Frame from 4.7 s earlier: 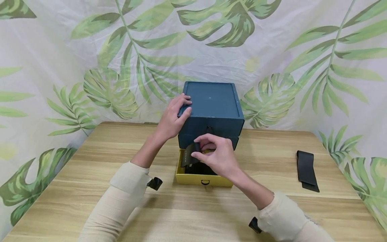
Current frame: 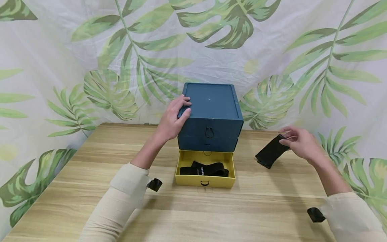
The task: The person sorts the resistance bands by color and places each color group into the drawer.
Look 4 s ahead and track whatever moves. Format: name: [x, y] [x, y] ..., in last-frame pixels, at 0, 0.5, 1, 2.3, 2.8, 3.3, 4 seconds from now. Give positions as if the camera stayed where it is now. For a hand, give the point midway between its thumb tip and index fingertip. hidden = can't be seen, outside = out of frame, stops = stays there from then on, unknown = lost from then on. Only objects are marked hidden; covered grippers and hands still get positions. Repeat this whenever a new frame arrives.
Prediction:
wide black resistance band: hidden [258, 148] [237, 153] [197, 164] [202, 166] [207, 168] [207, 168]

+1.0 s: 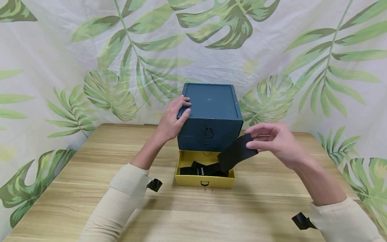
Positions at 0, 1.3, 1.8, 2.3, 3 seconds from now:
wide black resistance band: [237, 153] [197, 164] [202, 166] [206, 168] [206, 168]
right hand: [235, 140] [191, 154] unknown

